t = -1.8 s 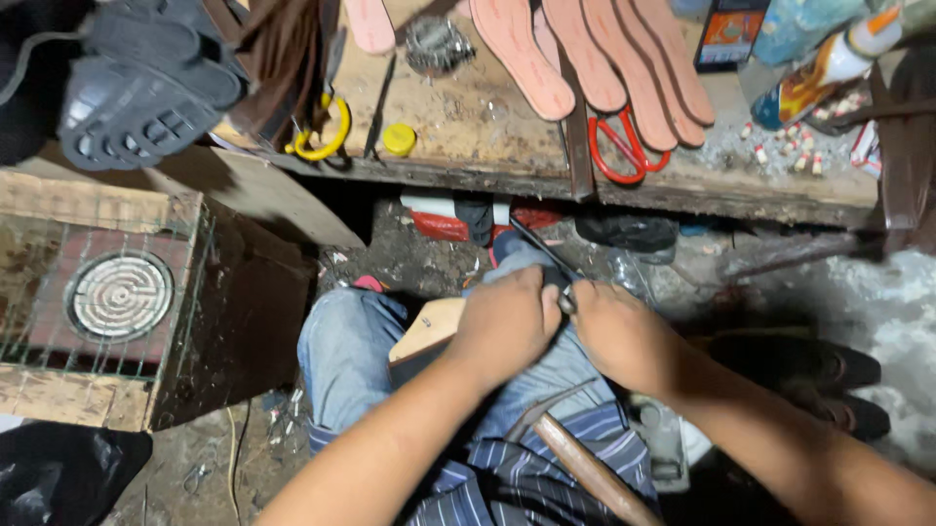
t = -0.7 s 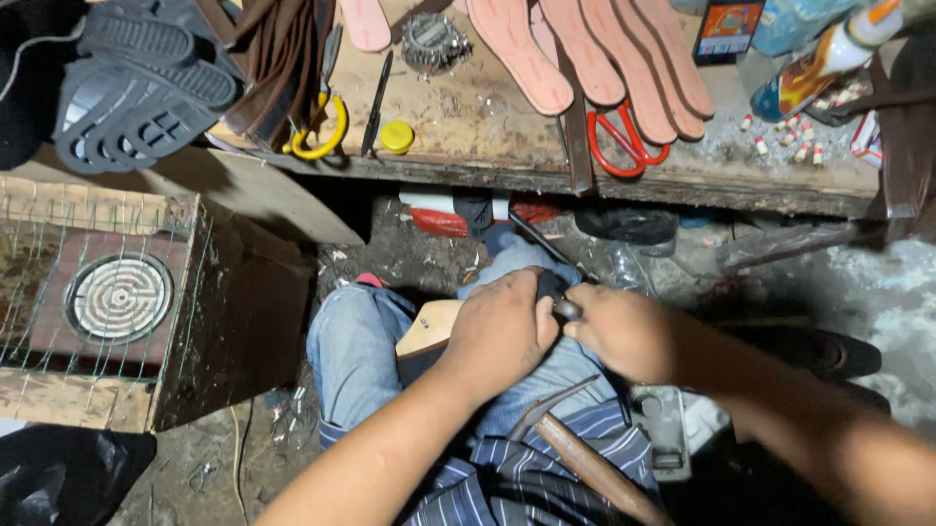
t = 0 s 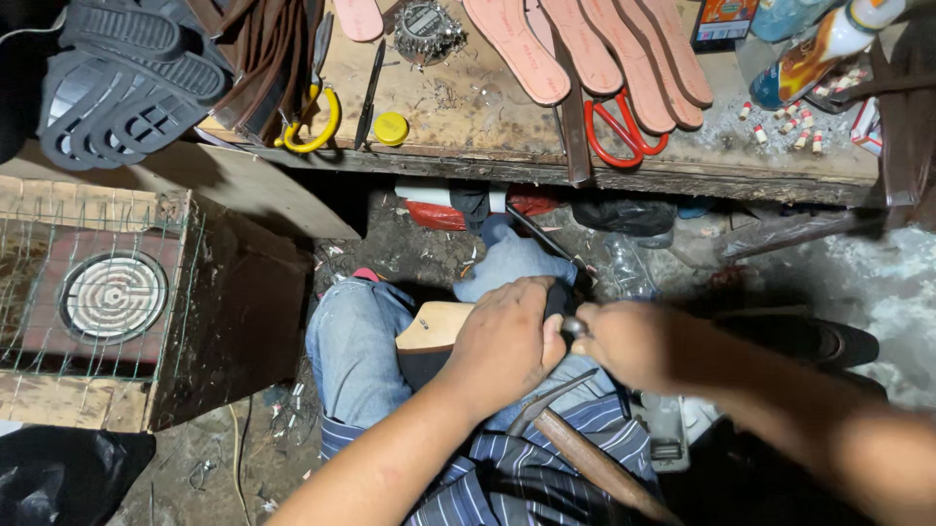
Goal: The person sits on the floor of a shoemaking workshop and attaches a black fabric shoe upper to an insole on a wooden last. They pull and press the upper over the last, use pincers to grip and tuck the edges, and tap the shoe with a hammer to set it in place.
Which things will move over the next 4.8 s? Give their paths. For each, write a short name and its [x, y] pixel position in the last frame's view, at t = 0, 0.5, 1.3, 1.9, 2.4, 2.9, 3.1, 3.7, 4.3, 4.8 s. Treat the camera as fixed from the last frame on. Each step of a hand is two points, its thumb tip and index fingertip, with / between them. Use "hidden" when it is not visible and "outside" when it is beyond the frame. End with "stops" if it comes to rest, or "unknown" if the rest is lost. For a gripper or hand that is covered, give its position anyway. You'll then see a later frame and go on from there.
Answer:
black shoe on wooden last: [459, 333] [461, 336] [467, 328] [493, 297] [482, 303] [452, 347] [453, 352] [464, 355] [471, 347] [472, 345]
gray-handled pincers: [575, 327] [577, 322] [560, 317] [564, 323] [600, 110] [610, 116] stops
wooden-handled hammer: [584, 453] [584, 453] [584, 453] [584, 453] [584, 453] [626, 411] [644, 394] [577, 347] [493, 289] [564, 263]
left hand: [552, 325]/[548, 285] [550, 328]/[549, 285] [532, 322]/[523, 279] [525, 294]/[514, 271] [506, 283]/[507, 255] [424, 253]/[450, 247] [435, 255]/[463, 254] [456, 256]/[484, 252] [423, 219]/[487, 253] [411, 221]/[485, 246]
right hand: [575, 346]/[591, 330] [583, 358]/[589, 336] [558, 361]/[576, 346] [572, 354]/[586, 330] [602, 169]/[615, 129] unknown

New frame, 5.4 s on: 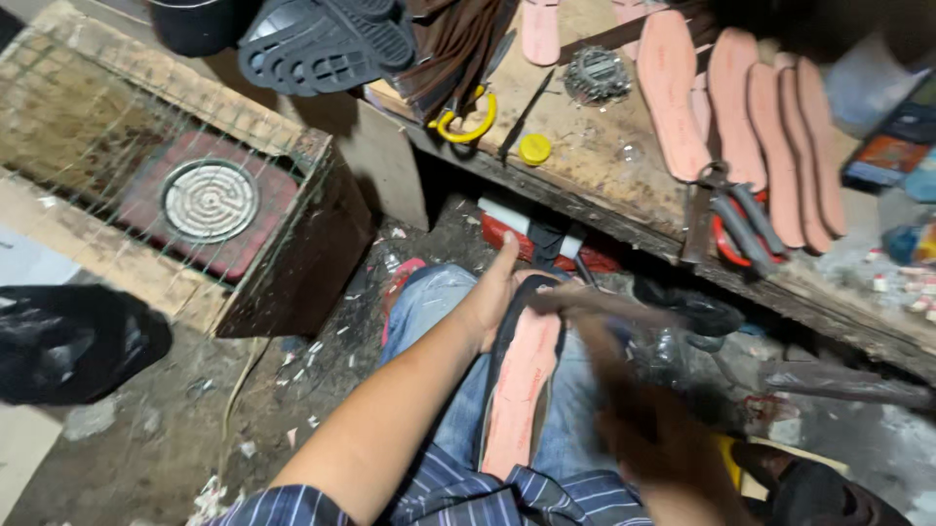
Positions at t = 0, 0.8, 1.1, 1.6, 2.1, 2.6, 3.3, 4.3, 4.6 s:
black shoe on wooden last: [522, 373] [491, 307] [475, 341] [511, 314] [530, 342] [546, 328] [593, 344] [527, 394] [519, 394]
wooden-handled hammer: [607, 351] [691, 401] [616, 450] [717, 379] [688, 451] [602, 516] hidden outside outside
left hand: [505, 232]/[564, 287] [526, 324]/[539, 273] [511, 357]/[521, 298] [529, 364]/[531, 288] [561, 378]/[593, 328] [557, 335]/[557, 278] [520, 319]/[558, 293] [521, 394]/[530, 366] [518, 393]/[520, 369]
right hand: [608, 426]/[615, 413] [675, 421]/[684, 366] [651, 429]/[680, 370] [669, 409]/[666, 391] [653, 474]/[673, 429] outside/[629, 514] [596, 450]/[615, 403] [586, 374]/[582, 316] [575, 358]/[571, 317]

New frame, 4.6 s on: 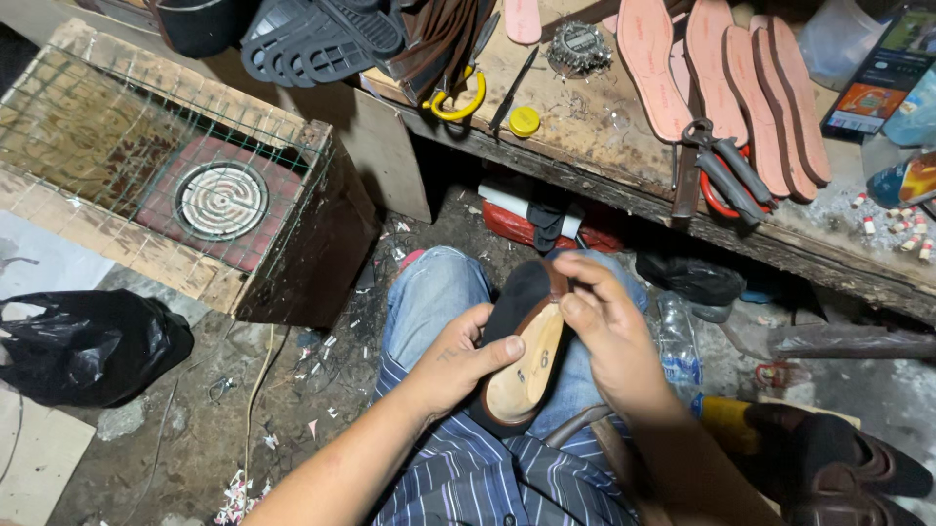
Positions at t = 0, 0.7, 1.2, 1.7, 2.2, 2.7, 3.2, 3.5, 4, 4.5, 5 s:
black shoe on wooden last: [524, 346] [485, 339] [498, 344] [531, 360] [541, 365] [574, 376] [563, 338] [497, 255] [473, 238] [525, 297] [521, 270]
gray-handled pincers: [727, 169] [727, 169] [727, 169] [727, 169] [727, 169] [727, 169] [727, 169] [714, 160] [626, 301] [598, 378] [600, 334]
left hand: [522, 344]/[524, 326] [493, 286]/[489, 232] [507, 305]/[502, 241] [552, 323]/[559, 261] [578, 337]/[580, 264] [586, 327]/[588, 311] [592, 347]/[587, 246] [517, 307]/[505, 186] [498, 282]/[460, 179] [540, 323]/[511, 234] [532, 307]/[507, 205]
right hand: [574, 308]/[568, 271] [522, 305]/[511, 291] [537, 331]/[530, 300] [569, 300]/[565, 292] [590, 306]/[584, 289] [627, 305]/[629, 302] [659, 273]/[660, 256] [702, 193]/[739, 157] [606, 328]/[585, 300] [587, 419]/[572, 365] [589, 369]/[592, 341]

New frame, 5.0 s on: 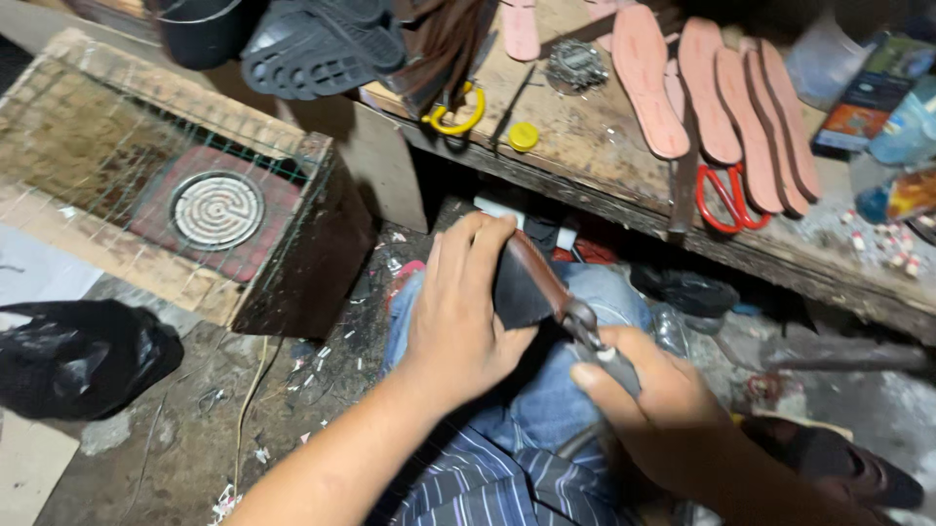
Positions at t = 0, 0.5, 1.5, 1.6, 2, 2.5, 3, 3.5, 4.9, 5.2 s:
black shoe on wooden last: [524, 285] [460, 236] [526, 352] [536, 315] [523, 312] [526, 317] [543, 314] [542, 311] [506, 361] [511, 336]
gray-handled pincers: [600, 348] [518, 302] [615, 431] [612, 385] [628, 404] [650, 407] [636, 374] [602, 400] [633, 379] [633, 379]
left hand: [534, 321]/[510, 221] [485, 266]/[443, 169] [515, 386]/[543, 290] [524, 362]/[553, 265] [606, 329]/[632, 284] [618, 342]/[625, 305] [618, 315]/[623, 280] [581, 311]/[588, 262] [483, 303]/[487, 249] [464, 322]/[460, 292]
right hand: [589, 383]/[591, 354] [512, 328]/[506, 311] [608, 469]/[595, 408] [602, 433]/[584, 395] [627, 396]/[587, 381] [648, 397]/[602, 386] [612, 372]/[602, 362] [593, 389]/[561, 361] [522, 402]/[515, 337] [500, 406]/[534, 316]

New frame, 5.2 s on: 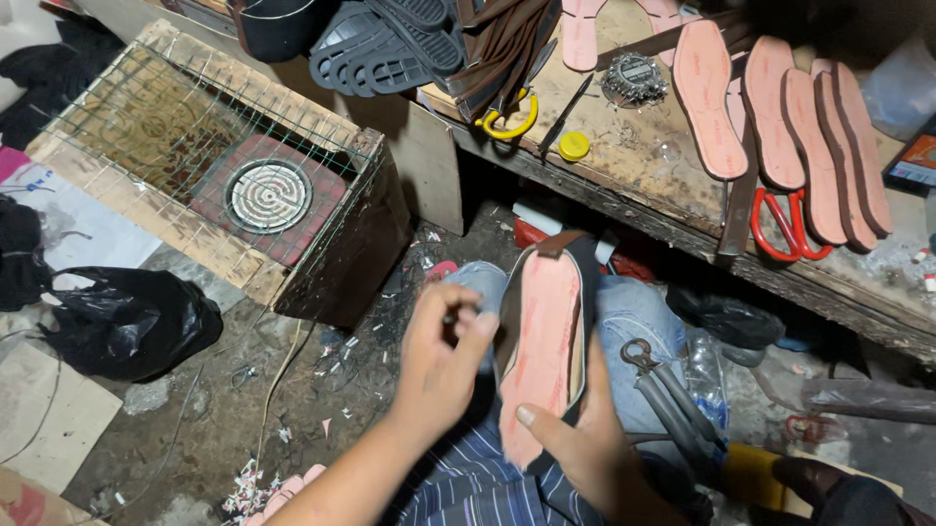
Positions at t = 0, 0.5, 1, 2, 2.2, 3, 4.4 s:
black shoe on wooden last: [546, 348] [508, 346] [550, 388] [498, 286] [543, 341] [536, 320] [539, 328]
gray-handled pincers: [667, 400] [667, 400] hidden hidden hidden [647, 385] [526, 388]
left hand: [500, 329]/[498, 298] [485, 354]/[519, 336] [517, 420]/[553, 387] [382, 270]/[474, 267] [405, 283]/[509, 313] [478, 325]/[476, 297] [482, 364]/[493, 322]
right hand: [528, 418]/[571, 331] [586, 354]/[583, 312] [635, 350]/[608, 309] [604, 332]/[583, 306] [664, 287]/[637, 270] [636, 367]/[659, 324] [530, 416]/[537, 384]

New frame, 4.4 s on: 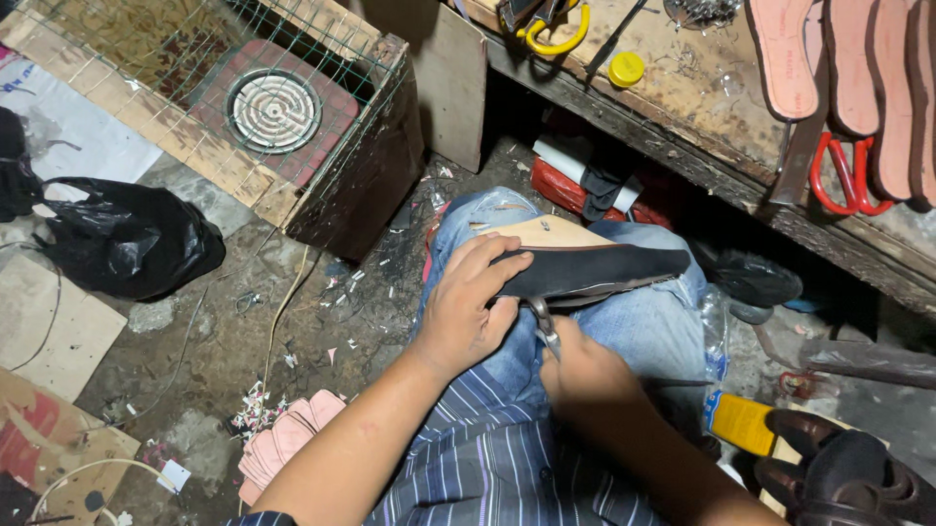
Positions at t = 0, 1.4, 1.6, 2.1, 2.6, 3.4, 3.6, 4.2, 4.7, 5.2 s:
black shoe on wooden last: [573, 267] [596, 261] [603, 257] [618, 255] [611, 252] [609, 262] [609, 257] [616, 256] [594, 270] [591, 280]
gray-handled pincers: [546, 329] [628, 299] [617, 296] [628, 325] [638, 292] [657, 344] [642, 301] [589, 345] [556, 376] [556, 376]
wooden-handled hammer: [677, 422] [677, 422] [677, 422] [677, 422] [677, 422] [677, 422] [677, 422] [677, 422] [662, 443] [735, 355]
left hand: [508, 301]/[524, 257] [551, 279]/[565, 233] [567, 277]/[577, 229] [598, 281]/[610, 224] [599, 271]/[602, 223] [618, 280]/[608, 233] [625, 268]/[604, 230] [644, 264]/[605, 231] [578, 304]/[595, 239] [582, 300]/[599, 263]
right hand: [548, 357]/[556, 326] [624, 314]/[640, 297] [609, 330]/[634, 306] [622, 324]/[598, 312] [628, 305]/[635, 274] [632, 321]/[614, 320] [626, 313]/[622, 296] [587, 363]/[588, 328] [638, 476]/[657, 447] [694, 386]/[710, 360]

